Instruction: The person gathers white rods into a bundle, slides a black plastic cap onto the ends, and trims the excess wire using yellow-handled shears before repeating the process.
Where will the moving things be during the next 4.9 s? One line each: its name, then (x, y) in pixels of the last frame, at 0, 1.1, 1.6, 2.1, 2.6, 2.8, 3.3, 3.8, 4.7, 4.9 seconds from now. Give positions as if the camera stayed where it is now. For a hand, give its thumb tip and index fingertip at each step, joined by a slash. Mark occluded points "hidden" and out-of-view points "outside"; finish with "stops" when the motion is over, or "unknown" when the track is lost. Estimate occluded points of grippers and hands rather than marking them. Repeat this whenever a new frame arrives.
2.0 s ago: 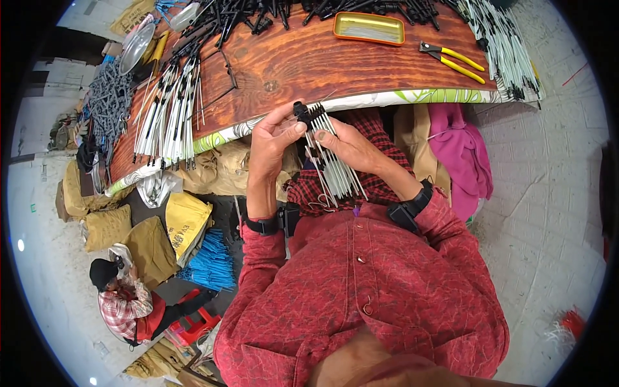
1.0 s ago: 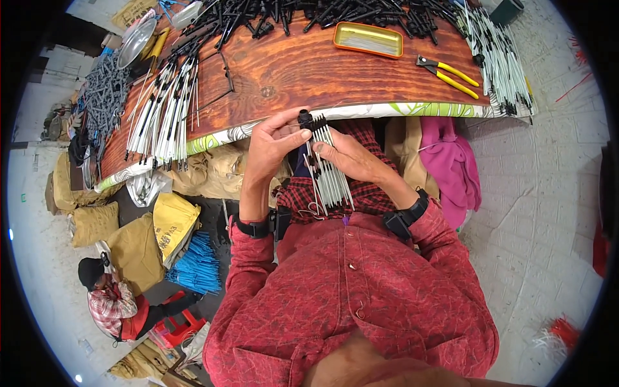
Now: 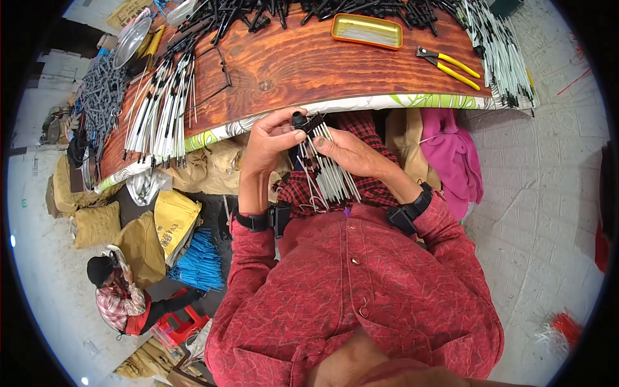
bundle of white rods with black plastic cap: (322, 162) (322, 162) (312, 164) (313, 154) (310, 167) (318, 157) (305, 160) (310, 159) (302, 156) (294, 166)
left hand: (301, 135)/(301, 110) (302, 137)/(304, 114) (293, 138)/(293, 113) (294, 135)/(295, 112) (291, 146)/(293, 125) (303, 134)/(306, 114) (287, 135)/(288, 118) (294, 136)/(299, 117) (282, 127)/(271, 97) (273, 133)/(267, 108)
right hand: (315, 139)/(311, 148) (316, 145)/(314, 149) (306, 147)/(304, 143) (310, 143)/(308, 145) (306, 149)/(305, 154) (316, 142)/(312, 146) (302, 136)/(287, 123) (308, 138)/(293, 120) (291, 131)/(293, 108) (282, 141)/(282, 117)

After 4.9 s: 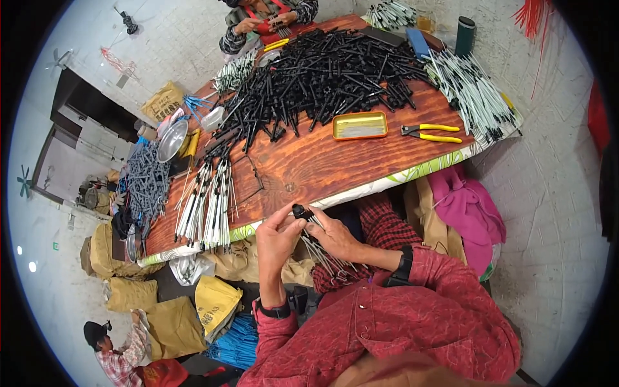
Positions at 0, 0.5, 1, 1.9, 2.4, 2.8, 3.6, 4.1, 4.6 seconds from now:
bundle of white rods with black plastic cap: (319, 243) (320, 236) (318, 236) (317, 230) (318, 231) (320, 232) stops
left hand: (299, 218)/(293, 200) (301, 214)/(297, 200) (300, 217)/(296, 200) (303, 209)/(299, 194) (305, 210)/(300, 192) (306, 213)/(301, 195) (305, 211)/(301, 194) stops
right hand: (307, 224)/(306, 206) (312, 220)/(305, 205) (315, 217)/(317, 220) (316, 215)/(319, 214) (315, 217)/(321, 214) (315, 218)/(321, 218) (316, 214)/(324, 219) (317, 213)/(319, 213) (316, 217)/(323, 213)

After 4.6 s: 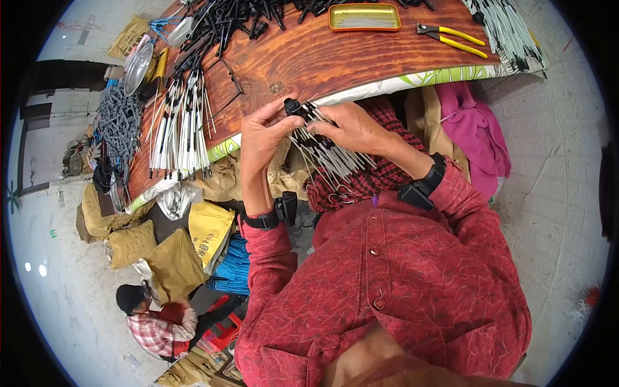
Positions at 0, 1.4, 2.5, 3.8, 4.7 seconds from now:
left hand: (300, 119)/(293, 96) (301, 126)/(292, 98) (301, 114)/(297, 94) (304, 111)/(301, 92) (307, 111)/(307, 93)
right hand: (311, 129)/(319, 124) (313, 138)/(322, 136) (319, 127)/(330, 129) (313, 125)/(320, 121) (318, 129)/(312, 101)

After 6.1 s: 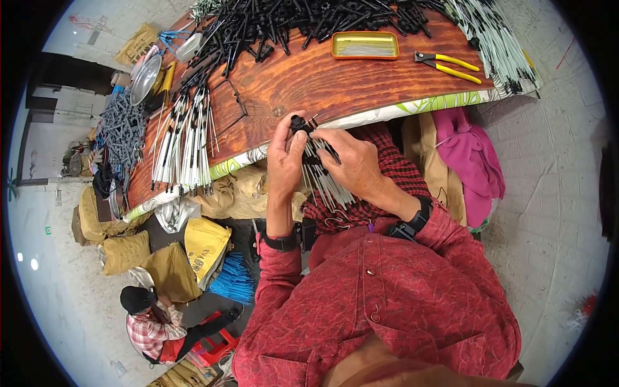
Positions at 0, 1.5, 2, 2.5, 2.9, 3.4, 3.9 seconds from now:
bundle of white rods with black plastic cap: (318, 164) (315, 174) (319, 174) (310, 181) (309, 185) (305, 184) (306, 181)
left hand: (303, 132)/(300, 112) (292, 139)/(299, 117) (304, 141)/(304, 122) (299, 150)/(296, 131) (295, 159)/(293, 137) (285, 158)/(285, 132) (277, 152)/(283, 131)
right hand: (323, 153)/(318, 135) (313, 155)/(322, 157) (316, 157)/(326, 158) (310, 166)/(320, 165) (307, 167)/(313, 164) (300, 164)/(303, 163) (299, 157)/(304, 159)

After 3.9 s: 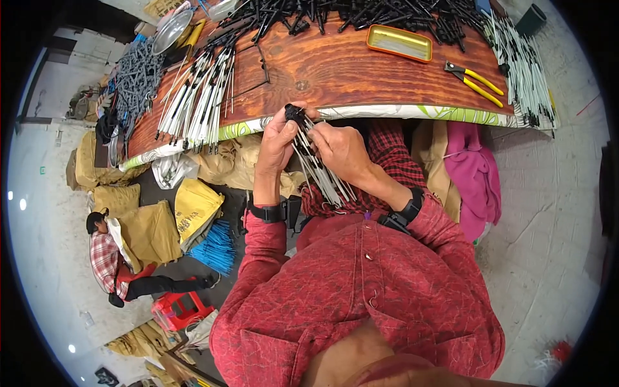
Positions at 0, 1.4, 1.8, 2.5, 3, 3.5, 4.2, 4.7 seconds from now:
bundle of white rods with black plastic cap: (315, 158) (315, 155) (327, 164) (333, 163) (330, 161) (327, 162) (336, 161) (342, 156)
left hand: (294, 123)/(303, 104) (310, 125)/(316, 112) (326, 134)/(329, 122) (327, 137)/(329, 125) (326, 140)/(329, 128) (323, 141)/(327, 129) (328, 133)/(335, 128) (344, 125)/(346, 122)
right hand: (313, 133)/(318, 136) (320, 143)/(329, 148) (332, 150)/(343, 153) (343, 144)/(350, 139) (346, 139)/(355, 132) (335, 148)/(340, 142) (346, 142)/(354, 140) (363, 138)/(367, 128)

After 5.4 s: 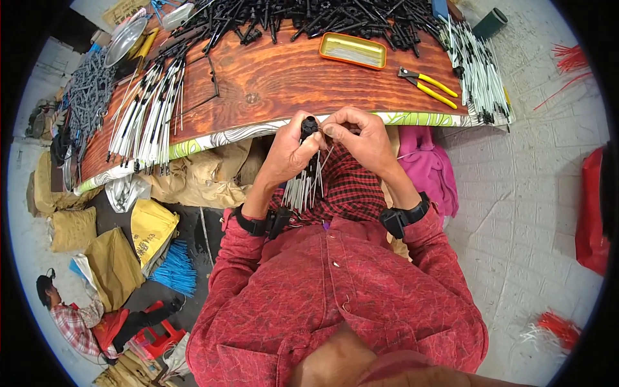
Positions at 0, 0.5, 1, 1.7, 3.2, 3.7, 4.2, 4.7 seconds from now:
yellow-handled shears: (426, 83) (426, 83) (427, 82) (359, 130) (360, 135) (356, 150) (360, 168) (362, 161)
left hand: (319, 135)/(317, 130) (304, 135)/(306, 133) (304, 138)/(304, 135) (311, 141)/(310, 137) (316, 146)/(316, 135) (313, 154)/(316, 125) (317, 154)/(323, 138) (313, 154)/(318, 134)
right hand: (328, 133)/(327, 128) (387, 97)/(391, 92) (428, 90)/(436, 86) (373, 137)/(370, 125) (375, 143)/(382, 135) (350, 170)/(370, 154) (361, 172)/(374, 189) (374, 181)/(379, 155)

